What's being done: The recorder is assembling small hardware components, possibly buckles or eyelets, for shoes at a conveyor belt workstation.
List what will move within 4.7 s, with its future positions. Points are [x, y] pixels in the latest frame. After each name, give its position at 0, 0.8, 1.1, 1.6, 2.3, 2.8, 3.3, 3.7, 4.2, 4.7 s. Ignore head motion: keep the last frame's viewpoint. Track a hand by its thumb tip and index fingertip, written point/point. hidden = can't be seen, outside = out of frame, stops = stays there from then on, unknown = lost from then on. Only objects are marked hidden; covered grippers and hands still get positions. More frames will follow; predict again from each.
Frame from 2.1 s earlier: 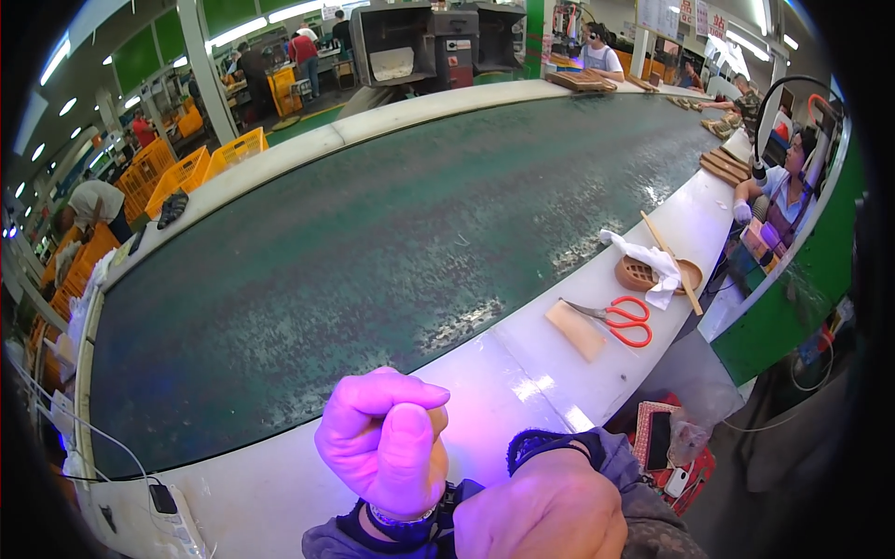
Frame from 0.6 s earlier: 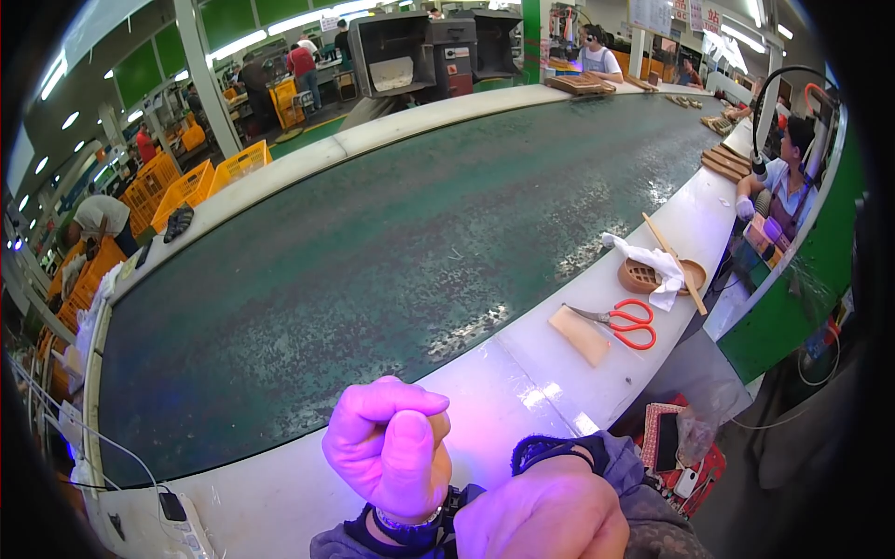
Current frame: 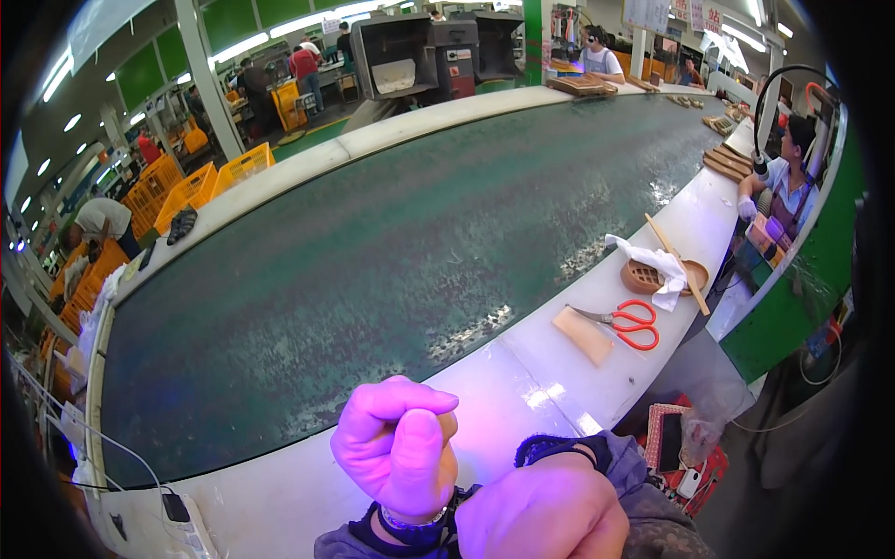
left hand: [412, 416]/[430, 404] [323, 437]/[410, 397] [370, 398]/[393, 393] [394, 359]/[405, 346] [463, 370]/[457, 349] [450, 358]/[441, 346] [396, 347]/[404, 342] [390, 349]/[406, 343] [387, 347]/[402, 352] [364, 360]/[387, 367]
right hand: outside [457, 509]/[470, 494] [422, 431]/[420, 422] [520, 253]/[432, 291] [487, 285]/[429, 259] [417, 310]/[404, 326] [433, 303]/[424, 321] [423, 335]/[409, 321] [421, 337]/[414, 328] [483, 510]/[472, 505]

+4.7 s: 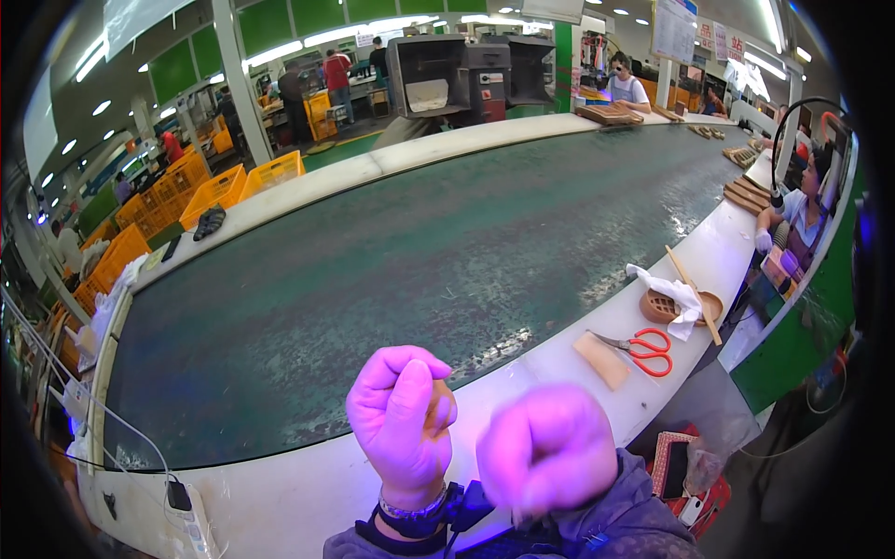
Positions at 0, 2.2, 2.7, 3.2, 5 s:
right hand: [520, 496]/[509, 492] outside outside outside outside

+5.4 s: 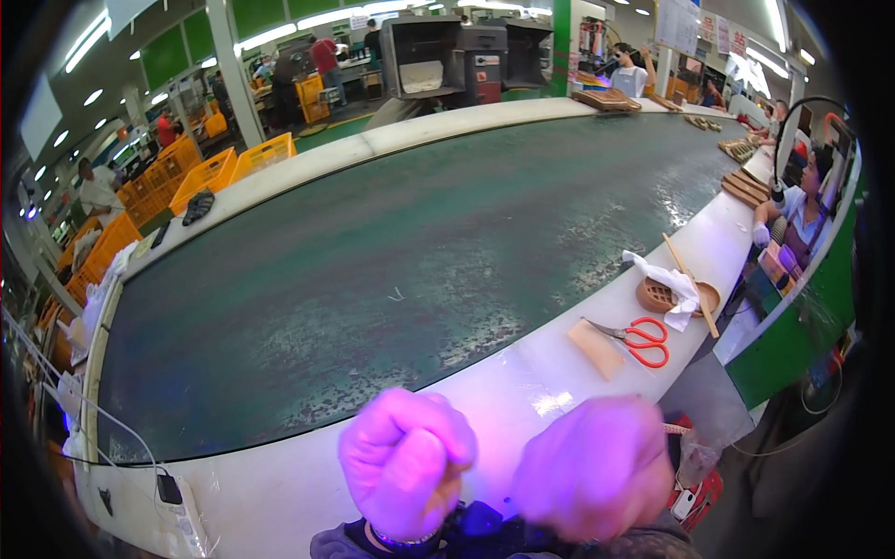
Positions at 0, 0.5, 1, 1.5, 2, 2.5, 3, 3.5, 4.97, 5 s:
bunch of small grey pieces: hidden hidden hidden hidden hidden [543, 367] [515, 362] hidden hidden hidden
left hand: [418, 441]/[450, 439] [589, 525]/outside [591, 498]/outside [568, 476]/outside [592, 486]/outside [448, 373]/[485, 392] [498, 381]/[497, 356] [492, 364]/[483, 362] [387, 381]/[376, 370] [388, 383]/[377, 370]
right hand: [629, 521]/[609, 516] [687, 371]/[666, 385] [705, 371]/[683, 386] [709, 370]/[686, 385] [702, 371]/[676, 388] [580, 268]/[513, 291] [570, 267]/[473, 269] [538, 299]/[463, 282] [524, 547]/[516, 534] outside

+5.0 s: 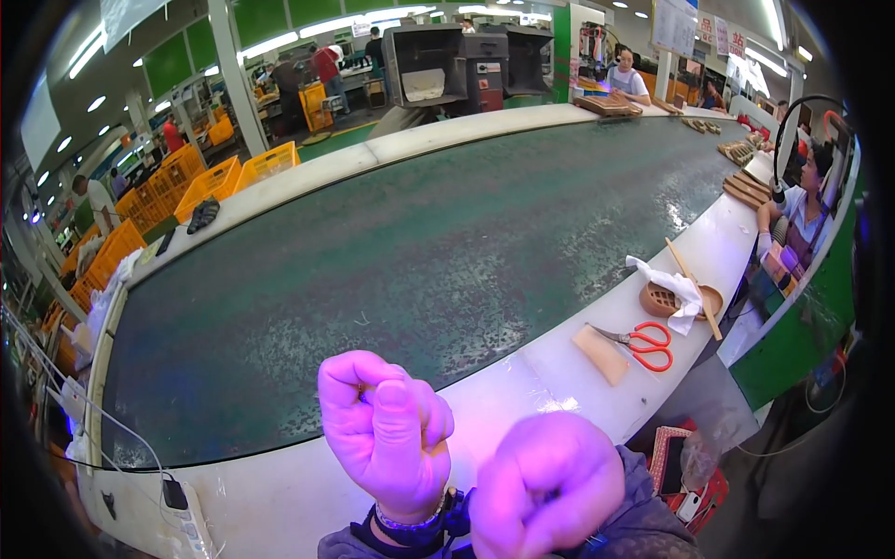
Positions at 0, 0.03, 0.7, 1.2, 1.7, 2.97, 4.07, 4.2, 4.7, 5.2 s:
left hand: [391, 386]/[381, 376] [392, 388]/[381, 376] [403, 384]/[393, 376] [402, 384]/[397, 377] [396, 380]/[393, 371] [403, 384]/[396, 373] [408, 384]/[402, 377] stops
right hand: [521, 539]/[515, 527] outside/[530, 554] outside outside outside outside outside outside outside outside

